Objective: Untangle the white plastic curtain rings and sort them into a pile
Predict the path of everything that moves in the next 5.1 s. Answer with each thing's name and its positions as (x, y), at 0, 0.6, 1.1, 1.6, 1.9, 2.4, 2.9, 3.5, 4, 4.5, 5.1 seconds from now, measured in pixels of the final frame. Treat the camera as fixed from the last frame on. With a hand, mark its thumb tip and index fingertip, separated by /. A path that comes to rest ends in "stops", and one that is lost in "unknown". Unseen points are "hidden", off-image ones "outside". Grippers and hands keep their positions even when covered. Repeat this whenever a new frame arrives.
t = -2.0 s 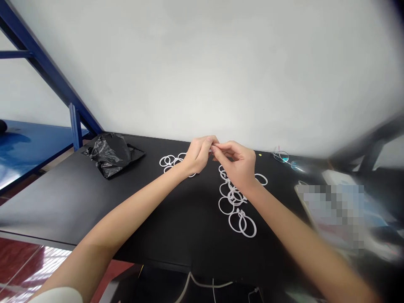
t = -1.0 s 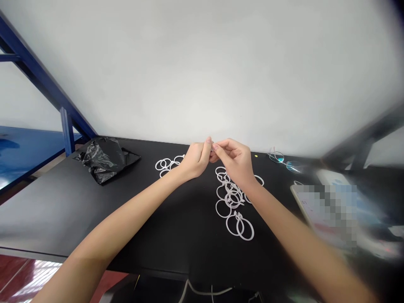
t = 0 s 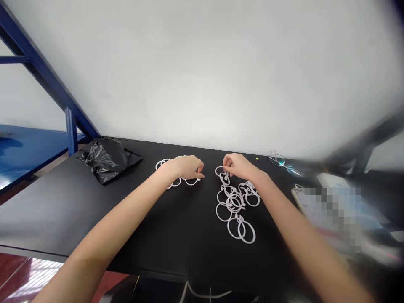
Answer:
white plastic curtain ring: (221, 171) (220, 173) (221, 163) (213, 147) (211, 153) (205, 158) (184, 170) hidden hidden hidden hidden
white plastic curtain ring: (225, 178) (219, 178) (215, 173) (213, 174) (213, 174) (213, 174) (213, 172) (213, 151) (218, 148) (217, 151) (184, 168)
left hand: (204, 177)/(198, 176) (221, 170)/(221, 171) (220, 162)/(217, 164) (210, 138)/(212, 140) (215, 143)/(211, 162) (212, 151)/(200, 163) (196, 165)/(184, 169) (209, 141)/(216, 153) (216, 139)/(220, 153) (216, 144)/(211, 158) (186, 170)/(186, 165)
right hand: (225, 169)/(225, 169) (222, 169)/(220, 168) (221, 176)/(219, 172) (220, 150)/(219, 155) (212, 157)/(218, 167) (207, 160)/(213, 168) (215, 179)/(214, 179) (209, 156)/(210, 150) (220, 152)/(213, 154) (224, 145)/(218, 155) (257, 180)/(252, 177)

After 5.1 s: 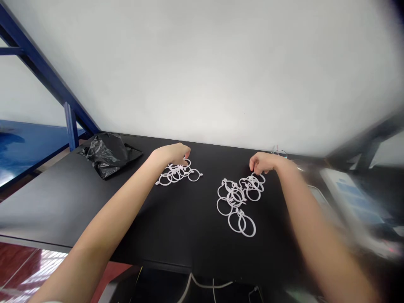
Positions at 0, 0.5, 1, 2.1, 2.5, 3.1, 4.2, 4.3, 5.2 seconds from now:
white plastic curtain ring: (258, 178) (250, 180) (253, 174) (226, 169) (211, 157) (217, 155) (190, 166) (189, 166) hidden
white plastic curtain ring: hidden hidden hidden hidden (225, 189) (225, 189) (225, 187) (226, 184) (216, 142)
left hand: (186, 165)/(187, 160) (203, 162)/(200, 158) (209, 163)/(207, 161) (231, 165)/(218, 169) (223, 140)/(205, 153) (227, 131)/(221, 154) (199, 172)/(190, 165) (199, 171)/(189, 167) (212, 137)/(222, 141)
right hand: (258, 176)/(253, 172) (250, 172)/(247, 171) (251, 174)/(246, 175) (211, 164)/(214, 164) (220, 152)/(219, 145) (224, 144)/(224, 157) (224, 183)/(224, 182) (225, 181)/(225, 181) (211, 147)/(216, 140)

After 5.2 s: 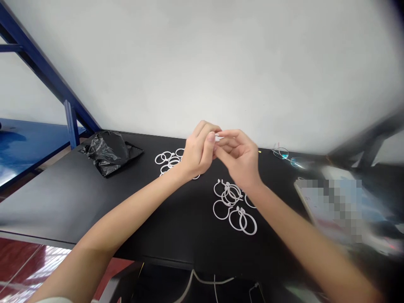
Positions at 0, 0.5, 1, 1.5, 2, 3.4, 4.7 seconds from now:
white plastic curtain ring: (217, 138) (215, 145) (200, 149) (191, 151) (180, 153) stops
white plastic curtain ring: (220, 189) (220, 189) (220, 189) (214, 181) (220, 177) (221, 140) hidden
white plastic curtain ring: hidden hidden (217, 192) (217, 192) (217, 192) (217, 192) (226, 135)
left hand: (213, 134)/(223, 138) (213, 135)/(214, 154) (210, 149)/(204, 146) (202, 163)/(194, 168) (225, 178)/(227, 176) (221, 136)/(214, 152) (220, 129)/(219, 141)
right hand: (212, 144)/(217, 137) (217, 151)/(212, 154) (220, 179)/(218, 176) (220, 176)/(219, 177) (230, 173)/(234, 174) (224, 134)/(220, 149) (236, 129)/(233, 127)

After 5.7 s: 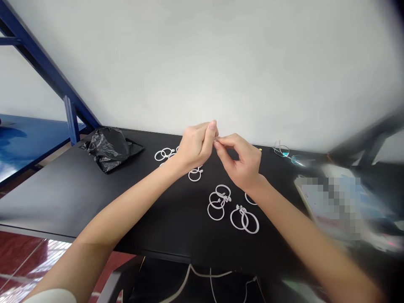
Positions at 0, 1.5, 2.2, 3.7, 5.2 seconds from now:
white plastic curtain ring: (216, 139) (197, 166) hidden hidden hidden
white plastic curtain ring: (223, 192) (229, 183) (221, 136) (223, 141) hidden
white plastic curtain ring: (217, 200) (217, 200) (217, 200) (217, 200) (223, 153)
left hand: (216, 124)/(217, 144) (202, 161)/(198, 163) (227, 141)/(227, 129) (221, 134)/(218, 155) (228, 138)/(229, 141)
right hand: (217, 145)/(213, 150) (232, 178)/(230, 180) (214, 140)/(215, 147) (221, 143)/(220, 151) (222, 147)/(222, 152)

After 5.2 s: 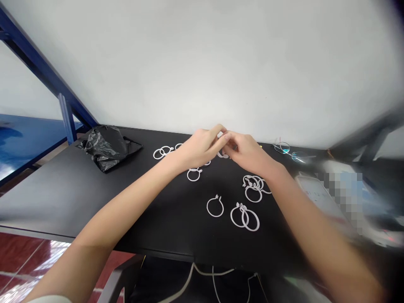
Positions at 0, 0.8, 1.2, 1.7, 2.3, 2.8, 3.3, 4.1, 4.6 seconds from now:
white plastic curtain ring: (223, 150) (218, 133) (221, 132) (208, 150) hidden hidden hidden hidden hidden
white plastic curtain ring: (215, 207) (215, 207) (215, 207) (215, 207) (220, 167) (214, 135) (220, 147) (219, 139) (200, 165)
left hand: (227, 135)/(229, 138) (218, 122)/(214, 143) (222, 122)/(218, 144) (216, 151)/(206, 147) (220, 146)/(212, 147) (215, 125)/(215, 144) (224, 130)/(221, 154) (223, 130)/(217, 149) (208, 167)/(202, 166)
right hand: (222, 144)/(221, 150) (218, 138)/(216, 138) (219, 136)/(220, 139) (223, 185)/(220, 180) (227, 166)/(229, 169) (219, 135)/(219, 143) (227, 145)/(227, 160) (221, 138)/(230, 151) (251, 183)/(244, 174)

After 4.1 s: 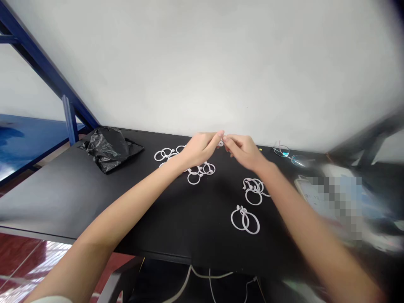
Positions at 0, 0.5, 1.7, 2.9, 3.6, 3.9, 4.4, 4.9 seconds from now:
white plastic curtain ring: (221, 142) (201, 167) hidden hidden hidden hidden hidden hidden
white plastic curtain ring: (254, 196) (254, 196) (241, 188) (233, 188) (226, 190) (225, 190) (192, 164) hidden
white plastic curtain ring: (251, 184) (251, 184) (226, 175) stops
white plastic curtain ring: (266, 190) (266, 190) (250, 184) (238, 178) stops
left hand: (224, 133)/(218, 152) (209, 169)/(203, 168) (242, 210)/(244, 203) (236, 206)/(239, 184) (230, 202)/(235, 187) (231, 201)/(234, 190) (195, 167)/(192, 161) (215, 173)/(217, 163)
right hand: (223, 141)/(231, 154) (251, 185)/(245, 177) (255, 183)/(255, 183) (223, 190)/(236, 203) (234, 185)/(231, 189) (234, 183)/(231, 192) (226, 184)/(227, 169) (226, 183)/(227, 170)

